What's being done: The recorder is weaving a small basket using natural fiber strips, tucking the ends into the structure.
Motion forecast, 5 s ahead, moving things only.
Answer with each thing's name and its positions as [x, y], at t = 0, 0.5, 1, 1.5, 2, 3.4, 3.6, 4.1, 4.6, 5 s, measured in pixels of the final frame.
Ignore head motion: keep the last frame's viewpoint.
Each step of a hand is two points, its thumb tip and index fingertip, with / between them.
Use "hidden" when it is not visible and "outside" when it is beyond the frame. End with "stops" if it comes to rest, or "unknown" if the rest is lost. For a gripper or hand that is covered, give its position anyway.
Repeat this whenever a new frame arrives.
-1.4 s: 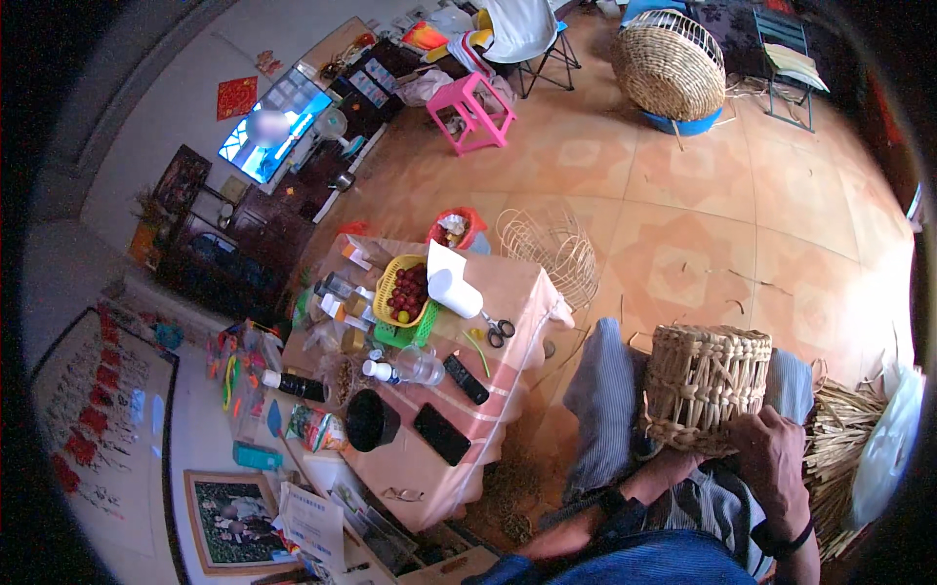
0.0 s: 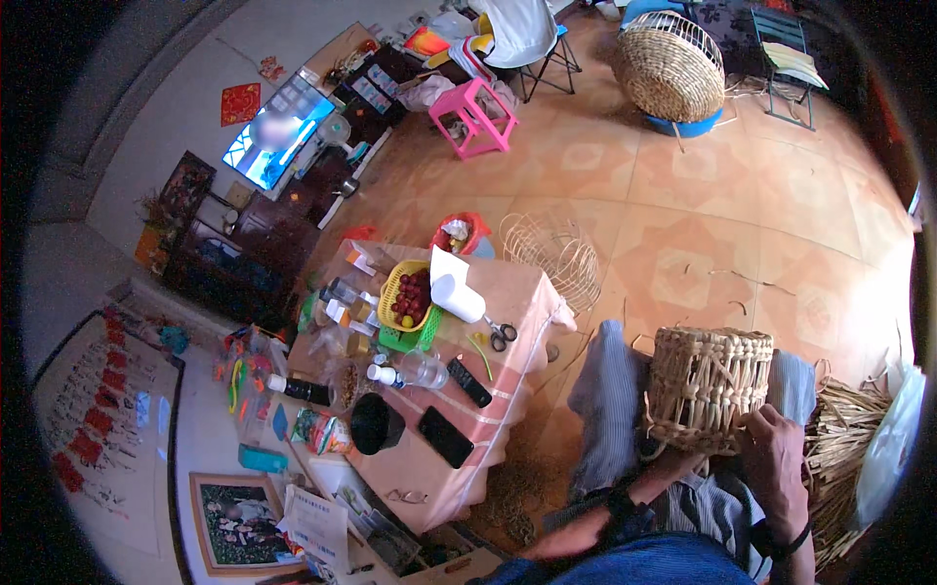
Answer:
left hand: [712, 449]/[717, 438] [712, 450]/[717, 442] [712, 450]/[716, 444] [712, 449]/[716, 445] [678, 470]/[675, 462] [708, 434]/[710, 411] [700, 451]/[706, 434] [666, 441]/[688, 426] [669, 451]/[669, 430] [681, 438]/[684, 421]
right hand: [745, 431]/[751, 429] [739, 423]/[749, 424] [741, 426]/[750, 427] [735, 422]/[746, 426] [746, 442]/[750, 434] [733, 435]/[734, 420] [730, 449]/[734, 430] [701, 464]/[703, 434] [702, 461]/[709, 448] [704, 466]/[713, 452]

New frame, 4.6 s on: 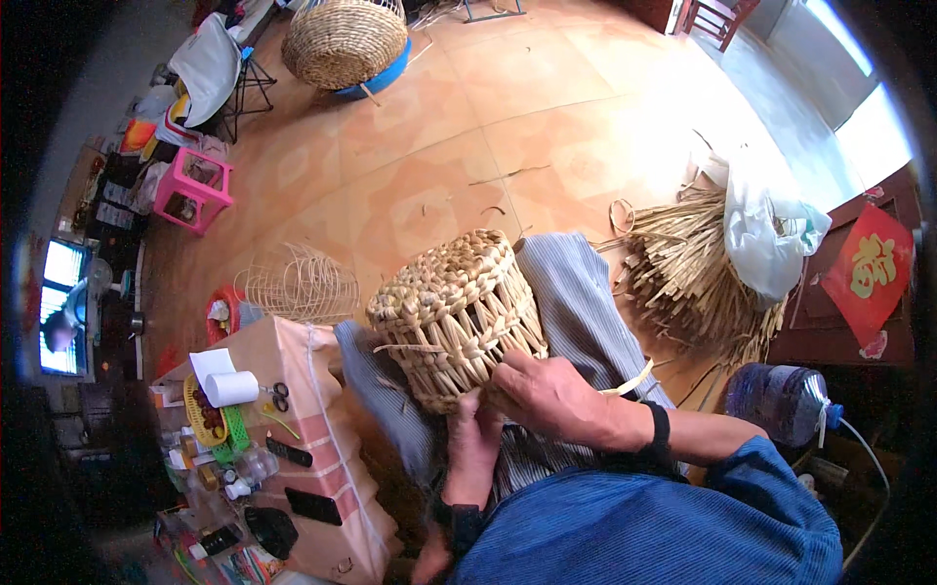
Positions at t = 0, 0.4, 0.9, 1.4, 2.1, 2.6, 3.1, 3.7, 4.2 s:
natural fiber weaving strip: [627, 385] [629, 386] [571, 383] [510, 377] [573, 380] [594, 337] [536, 359] [534, 371] [527, 372]
left hand: [487, 395]/[476, 375] [478, 386]/[475, 364] [497, 387]/[481, 362] [459, 386]/[473, 364] [499, 401]/[483, 385] [501, 401]/[491, 373] [501, 401]/[482, 361] [521, 399]/[495, 364] [524, 386]/[517, 366]
right hand: [507, 400]/[505, 384] [511, 404]/[509, 388] [519, 396]/[519, 380] [519, 385]/[526, 373] [640, 394]/[647, 390] [684, 297]/[687, 301] [549, 374]/[543, 344] [523, 390]/[533, 371] [529, 390]/[539, 373]

